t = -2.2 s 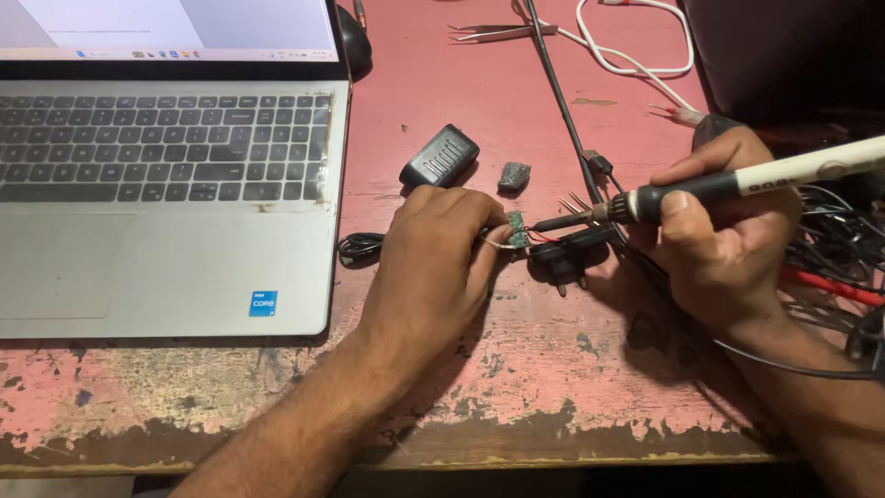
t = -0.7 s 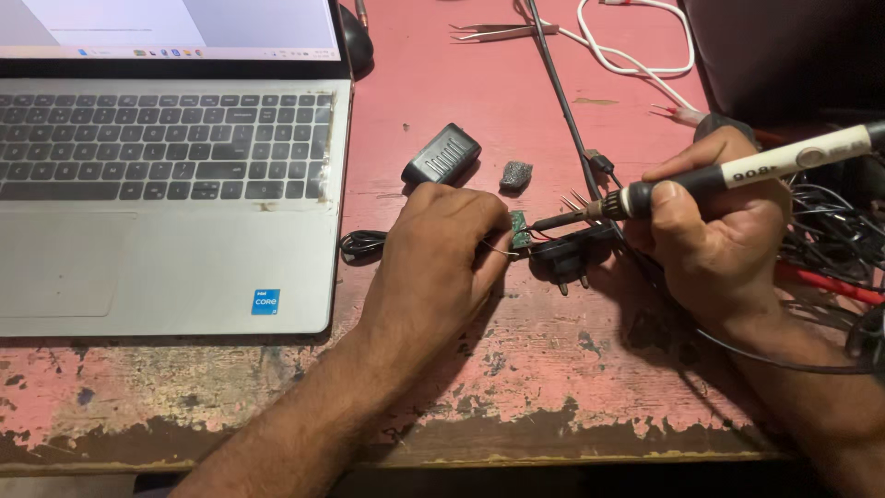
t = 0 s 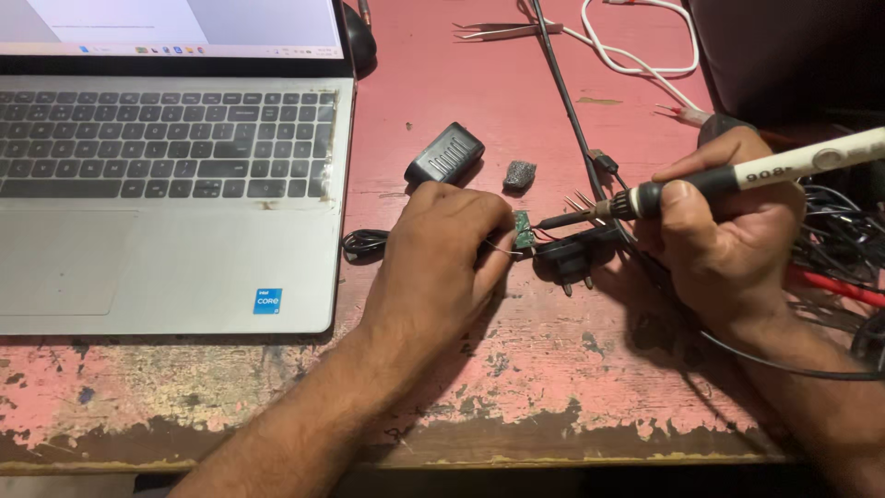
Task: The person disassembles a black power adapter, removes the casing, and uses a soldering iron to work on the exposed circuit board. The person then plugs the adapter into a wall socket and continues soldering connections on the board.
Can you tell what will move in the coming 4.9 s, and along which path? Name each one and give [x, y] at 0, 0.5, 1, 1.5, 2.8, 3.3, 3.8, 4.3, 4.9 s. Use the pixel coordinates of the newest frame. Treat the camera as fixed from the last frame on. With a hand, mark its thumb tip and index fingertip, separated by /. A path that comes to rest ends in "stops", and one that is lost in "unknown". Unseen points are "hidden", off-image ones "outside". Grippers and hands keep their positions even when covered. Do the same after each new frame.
white and black soldering iron: [719, 180] [717, 179] [716, 179] [716, 180] [717, 185] [718, 222] [719, 207] stops
right hand: [672, 180]/[675, 190] [672, 179]/[672, 188] [669, 179]/[673, 190] [670, 179]/[672, 190] [668, 182]/[676, 196] [661, 213]/[672, 209] [662, 207]/[669, 202] [666, 202]/[676, 198] [667, 195]/[672, 196]

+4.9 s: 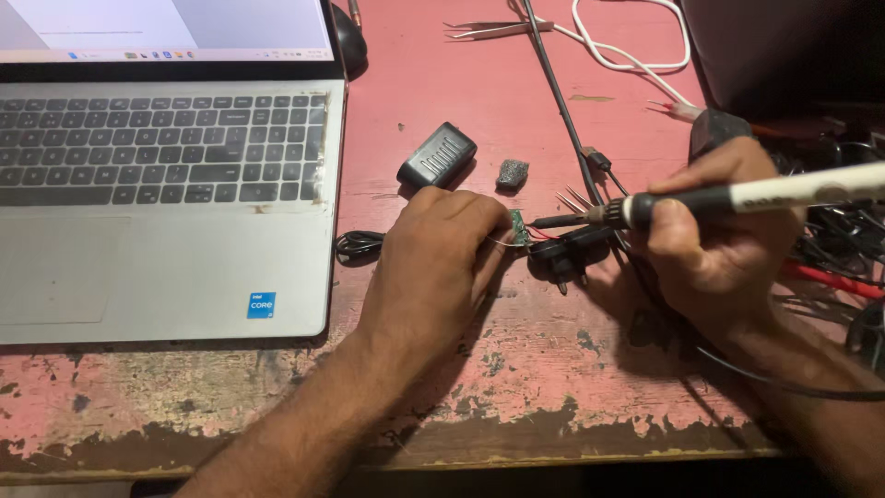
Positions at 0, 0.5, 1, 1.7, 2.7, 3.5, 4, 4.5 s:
white and black soldering iron: [716, 201] [711, 204] [713, 200] [714, 197] [708, 221] [723, 200] stops
right hand: [659, 191]/[664, 192] [660, 201]/[665, 196] [661, 197]/[667, 195] [660, 194]/[669, 193] [646, 219]/[653, 210] [672, 196]/[678, 190] [664, 202]/[670, 198] [666, 201]/[672, 199]

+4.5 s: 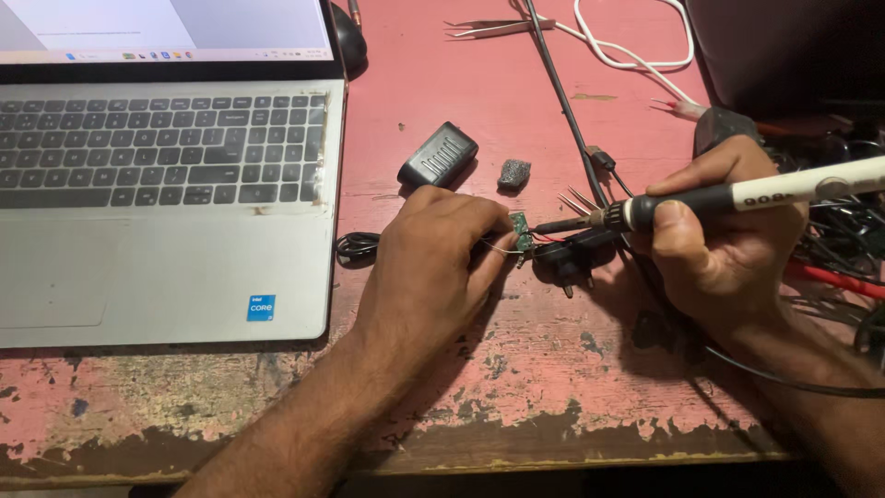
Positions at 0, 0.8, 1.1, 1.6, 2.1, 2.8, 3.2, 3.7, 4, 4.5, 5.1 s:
white and black soldering iron: [718, 199] [732, 187] [702, 206] [754, 229] [802, 246] [713, 217] [715, 220] [798, 237] [796, 238] [712, 214] [708, 211]
green circuit board: [521, 231] [501, 232] stops
thin silver solder wire: [499, 250] hidden hidden [471, 266] stops
left hand: [512, 244]/[499, 235] [514, 248]/[491, 151] [678, 279]/[658, 172] [769, 254]/[765, 222] [751, 256]/[762, 228] [761, 272]/[734, 189] [768, 271]/[744, 209] [760, 255]/[762, 219] [756, 255]/[762, 220] [760, 255]/[723, 134] [761, 266]/[747, 170]
right hand: [664, 197]/[670, 195] [669, 171]/[697, 156] [630, 185]/[667, 170] unknown

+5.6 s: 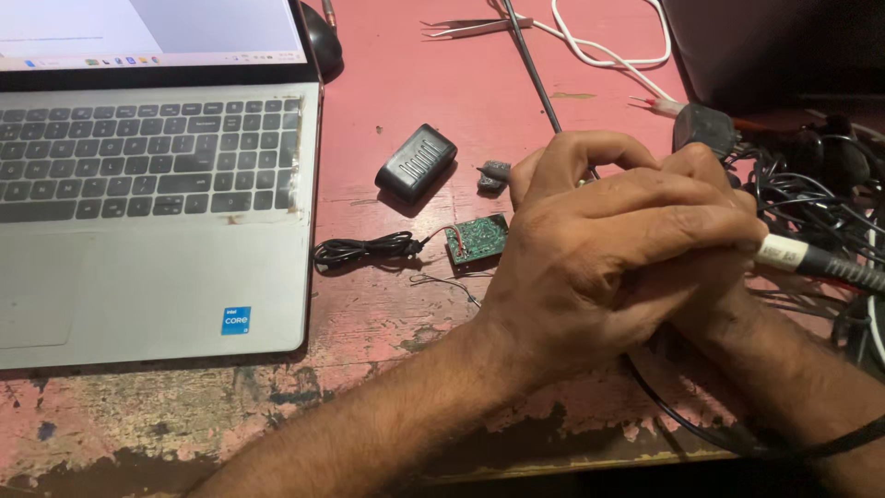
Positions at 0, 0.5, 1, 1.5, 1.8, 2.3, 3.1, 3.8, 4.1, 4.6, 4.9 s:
white and black soldering iron: [777, 252] [707, 201] [704, 216] [700, 219] [699, 218] [699, 226] [697, 251] [693, 259] [695, 259] [697, 258] [697, 275]
left hand: [728, 272]/[737, 240] [428, 108]/[447, 91] [472, 283]/[461, 227] [475, 287]/[464, 229] [474, 289]/[465, 230] [476, 290]/[465, 231] [474, 288]/[465, 231] [470, 289]/[464, 233] stops

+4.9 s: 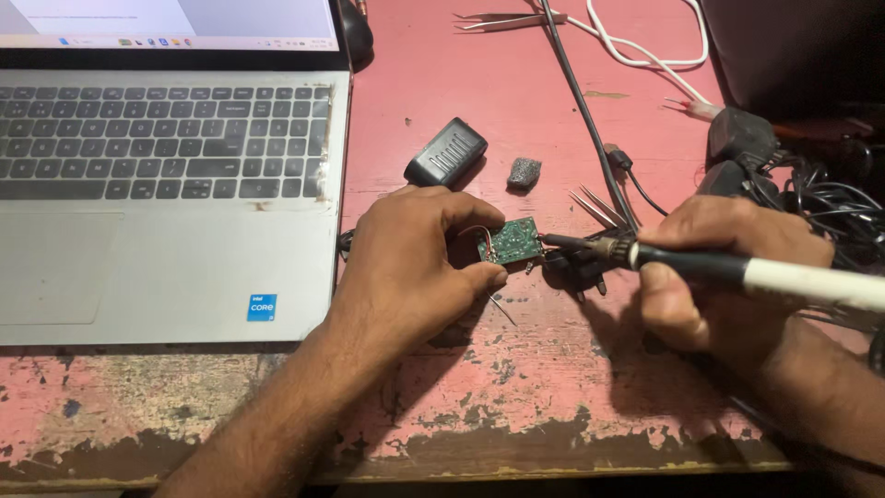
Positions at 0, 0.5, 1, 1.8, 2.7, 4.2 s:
white and black soldering iron: [729, 270] [721, 288] [714, 299] [726, 260] [772, 200] [777, 197]
left hand: [495, 278]/[491, 227] [494, 279]/[492, 223] [495, 278]/[490, 224] [495, 277]/[492, 224] [494, 264]/[501, 188] [482, 249]/[472, 200]
right hand: [644, 240]/[666, 224] [626, 266]/[660, 243] [620, 266]/[652, 252] [644, 244]/[658, 224] [774, 227]/[705, 193] [751, 178]/[706, 183]

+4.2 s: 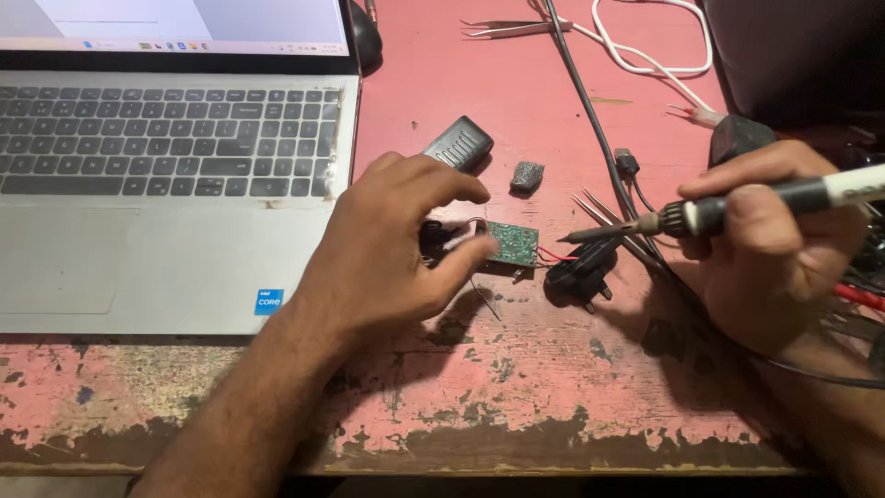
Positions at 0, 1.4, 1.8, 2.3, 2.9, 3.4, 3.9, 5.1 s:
white and black soldering iron: [774, 201] [734, 219] [736, 217] [735, 219] [736, 219] [738, 219] [735, 220] [743, 225]
left hand: [486, 250]/[477, 203] [501, 279]/[506, 221] [487, 276]/[472, 234] [488, 268]/[487, 197] [498, 277]/[480, 240] [476, 257]/[457, 259] [482, 266]/[452, 258] [478, 258]/[453, 258]
right hand: [748, 182]/[706, 187] [677, 216]/[665, 217] [681, 217]/[666, 215] [678, 217]/[668, 212] [677, 216]/[667, 214] [681, 216]/[666, 212] [679, 217]/[667, 214] [688, 220]/[678, 216]

